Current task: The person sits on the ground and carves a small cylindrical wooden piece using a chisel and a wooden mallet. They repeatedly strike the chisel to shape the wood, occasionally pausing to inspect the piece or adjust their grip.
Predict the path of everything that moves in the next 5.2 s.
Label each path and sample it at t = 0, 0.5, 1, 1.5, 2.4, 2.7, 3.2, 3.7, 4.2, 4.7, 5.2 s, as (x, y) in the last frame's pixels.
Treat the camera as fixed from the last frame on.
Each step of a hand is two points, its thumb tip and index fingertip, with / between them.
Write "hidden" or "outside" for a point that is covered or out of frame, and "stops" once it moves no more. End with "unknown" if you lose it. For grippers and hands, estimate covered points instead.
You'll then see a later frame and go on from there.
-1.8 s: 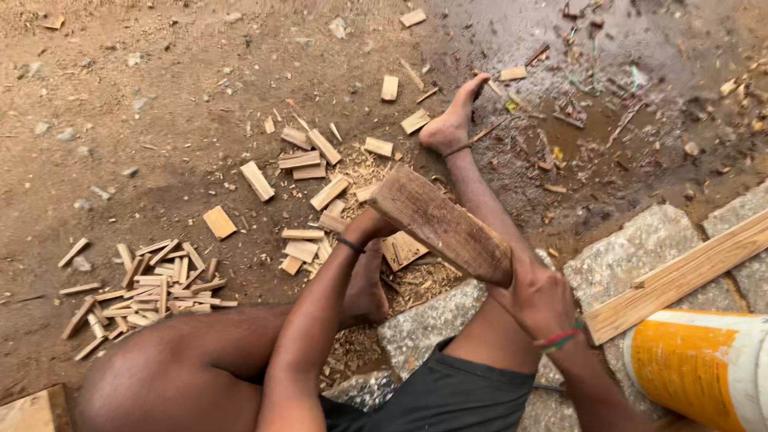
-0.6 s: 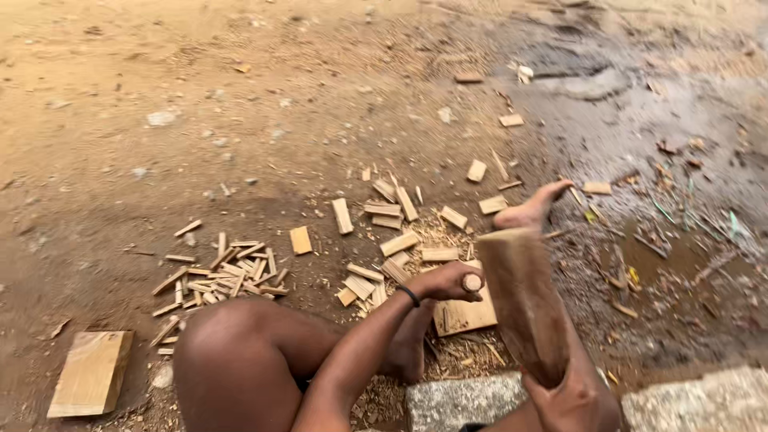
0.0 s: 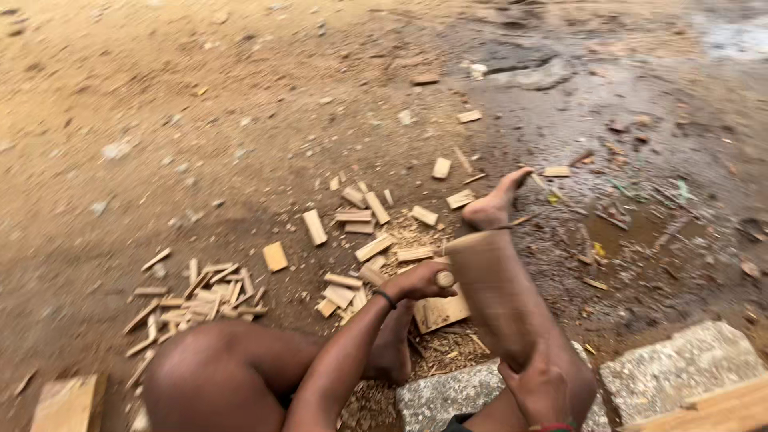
wooden mallet: (498, 302) (475, 305) (478, 297) (554, 308) (661, 320) (541, 286) (537, 315) (538, 320) (550, 324) (497, 345) (455, 374)
wide chisel with round wooden handle: (444, 281) (443, 274) (441, 267) (440, 260) (445, 259) (447, 267) (425, 253) (434, 263) (429, 256) (412, 255) (405, 262)
left hand: (453, 296)/(458, 276) (451, 294)/(454, 276) (451, 291)/(452, 274) (461, 272)/(451, 266) (466, 273)/(456, 266) (462, 281)/(456, 273) (448, 265)/(441, 260) (456, 273)/(446, 270) (451, 263)/(443, 260) (437, 257)/(428, 255) (428, 261)/(419, 259)
right hand: (501, 365)/(542, 335) (501, 367)/(529, 335) (496, 356)/(529, 328) (522, 368)/(561, 341) (536, 346)/(566, 332) (519, 347)/(555, 325) (509, 372)/(547, 356) (510, 378)/(535, 375) (514, 382)/(539, 375) (507, 404)/(518, 399) (473, 302)/(481, 296)

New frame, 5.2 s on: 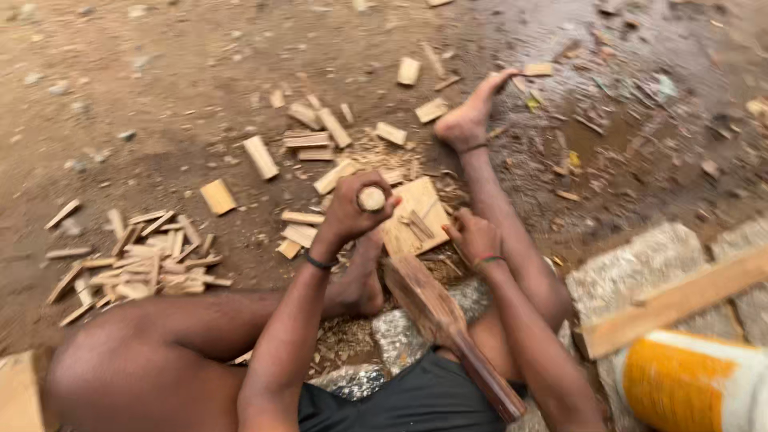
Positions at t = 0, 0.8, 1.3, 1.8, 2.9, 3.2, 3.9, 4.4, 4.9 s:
wooden mallet: (434, 312) (434, 312) (434, 312) (434, 312) (425, 318) (425, 324) (425, 310) (629, 282) (661, 231)
wide chisel with round wooden handle: (371, 200) (354, 195) (366, 194) (375, 193) (400, 200) (399, 198) (409, 194) (421, 200) (421, 199)
thin split strip of wood: (420, 223) (418, 213) (394, 214) (395, 214) hidden hidden hidden hidden hidden
left hand: (397, 198)/(387, 195) (381, 191)/(370, 189) (393, 189)/(383, 189) (400, 187)/(390, 186) (426, 196)/(416, 196) (424, 196)/(416, 197) (431, 196)/(419, 190) (443, 210)/(432, 203) (441, 209)/(433, 193)
right hand: (446, 227)/(454, 219) (409, 216)/(416, 211) (386, 218)/(395, 214) (394, 214)/(395, 208) (435, 411)/(454, 357) (452, 393)/(460, 364) (452, 387)/(452, 356) (518, 377)/(540, 346) (539, 307)/(557, 292)

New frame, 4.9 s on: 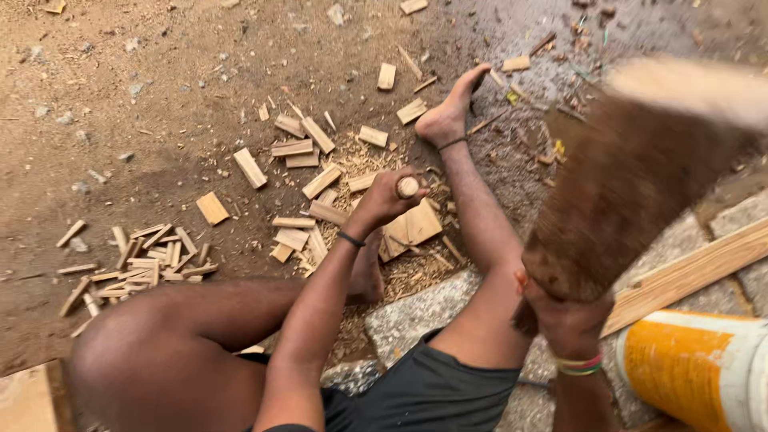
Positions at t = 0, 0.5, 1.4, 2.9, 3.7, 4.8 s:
wooden mallet: (624, 192) (446, 200) (569, 284) (554, 328) stops
wide chisel with round wooden handle: (407, 188) (392, 197) (342, 155) (98, 194) (152, 215) (126, 230)
left hand: (427, 197)/(419, 182) (419, 202)/(411, 181) (375, 152)/(364, 153) (160, 197)/(153, 176) (167, 219)/(153, 201) (170, 229)/(156, 208)
right hand: (519, 275)/(536, 261) (467, 276)/(500, 239) (538, 332)/(546, 333) (396, 212)/(409, 208) (364, 205)/(381, 182) (294, 246)/(300, 222)

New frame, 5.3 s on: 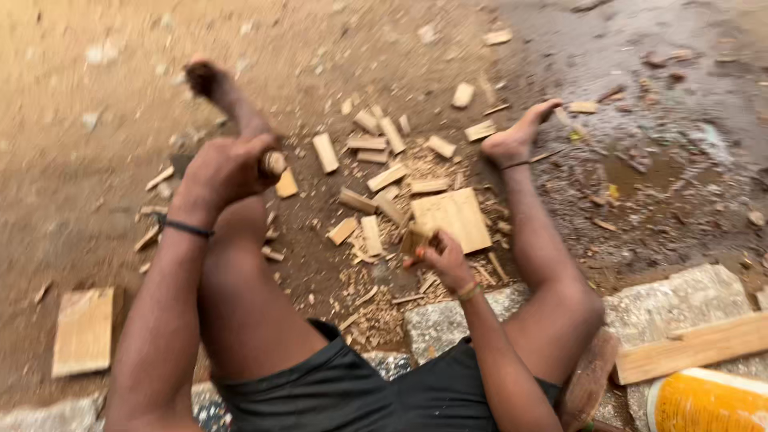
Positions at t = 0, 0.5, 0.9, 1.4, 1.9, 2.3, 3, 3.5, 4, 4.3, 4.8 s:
wooden mallet: (588, 382) (588, 382) (588, 382) (588, 382) (588, 382) (588, 382) (588, 382) (588, 382) (595, 401) (598, 407) (599, 412)
wide chisel with round wooden handle: (234, 164) (405, 139) (438, 128) (390, 152) (381, 158) (376, 164) (377, 166) (405, 166) (495, 188) (476, 206) (488, 221)
small rectangular wood block: (415, 238) (503, 276) (462, 229) (435, 224) (429, 229) (435, 226) (445, 218) (470, 208) stops
left hand: (275, 172)/(272, 157) (459, 149)/(444, 150) (484, 144)/(474, 145) (425, 167)/(419, 165) (417, 170)/(411, 167) (414, 173)/(403, 174) (414, 173)/(405, 176) (436, 182)/(433, 172) (516, 200)/(510, 190) (499, 213)/(490, 205) (506, 234)/(499, 224)
right hand: (419, 252)/(420, 243) (486, 266)/(487, 259) (462, 235)/(468, 226) (448, 232)/(444, 220) (456, 224)/(457, 219) (424, 236)/(440, 228) (446, 230)/(443, 217) (461, 222)/(469, 203) (613, 406)/(616, 414) (579, 415)/outside (557, 431)/outside

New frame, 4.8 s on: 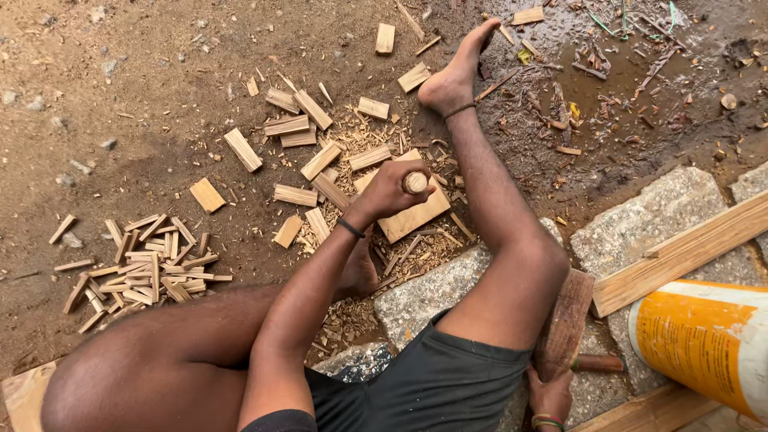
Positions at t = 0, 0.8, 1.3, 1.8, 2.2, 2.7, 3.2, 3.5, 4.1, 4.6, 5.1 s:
wooden mallet: (562, 334) (746, 333) (445, 237) (636, 232) (633, 242) (686, 289) (719, 253) (479, 173) (446, 184) (483, 175) (432, 190)
wide chisel with round wooden handle: (413, 185) (414, 176) (396, 166) (377, 155) (397, 172) (413, 170) (404, 173) (410, 177) (408, 174) (405, 172) hidden
left hand: (435, 195)/(426, 185) (436, 187)/(427, 177) (421, 194)/(420, 181) (407, 161)/(395, 158) (422, 179)/(409, 174) (433, 175)/(421, 172) (431, 185)/(418, 180) (428, 190)/(424, 178) (420, 191)/(421, 166) (426, 190)/(417, 180) (409, 197)/(406, 191)
right hand: (526, 361)/(565, 365) (669, 306)/(682, 312) (479, 294)/(497, 261) (528, 296)/(538, 283) (534, 304)/(550, 291) (570, 291)/(606, 277) (600, 256)/(652, 251) (513, 233)/(554, 190) (486, 235)/(515, 176) (487, 241)/(540, 189) (467, 240)/(488, 185)

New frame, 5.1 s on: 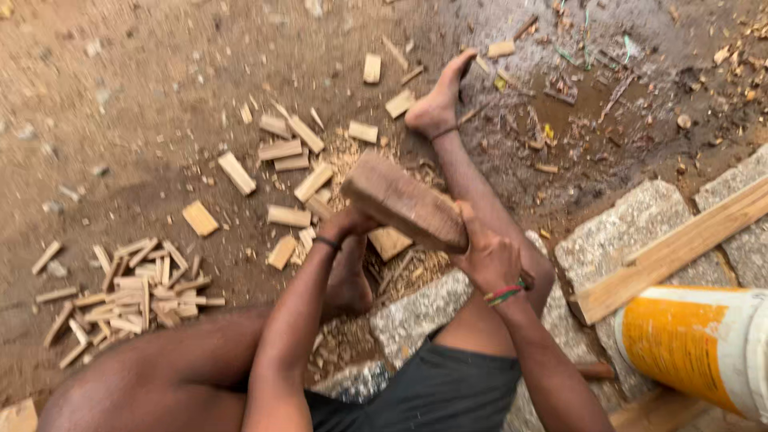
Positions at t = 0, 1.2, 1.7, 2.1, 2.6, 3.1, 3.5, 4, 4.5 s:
wooden mallet: (412, 206) (478, 192) (499, 179) (430, 196) (425, 206) (502, 193) (509, 191) (509, 176) (422, 189)
wide chisel with round wooden handle: hidden (398, 211) (374, 185) (374, 186) (375, 186) (376, 186) (376, 193) (383, 194) hidden
left hand: (391, 215)/(387, 210) (412, 224)/(401, 214) (399, 194)/(389, 189) (401, 202)/(400, 190) (403, 212)/(401, 191) (401, 198)/(387, 193) (399, 203)/(386, 197) (404, 206)/(391, 199) (395, 206)/(389, 202)
right hand: (448, 251)/(463, 197) (475, 253)/(520, 210) (479, 246)/(535, 206) (472, 247)/(496, 197) (473, 249)/(486, 197) (481, 256)/(530, 217) (484, 254)/(537, 215) (486, 245)/(545, 204) (454, 243)/(487, 196)

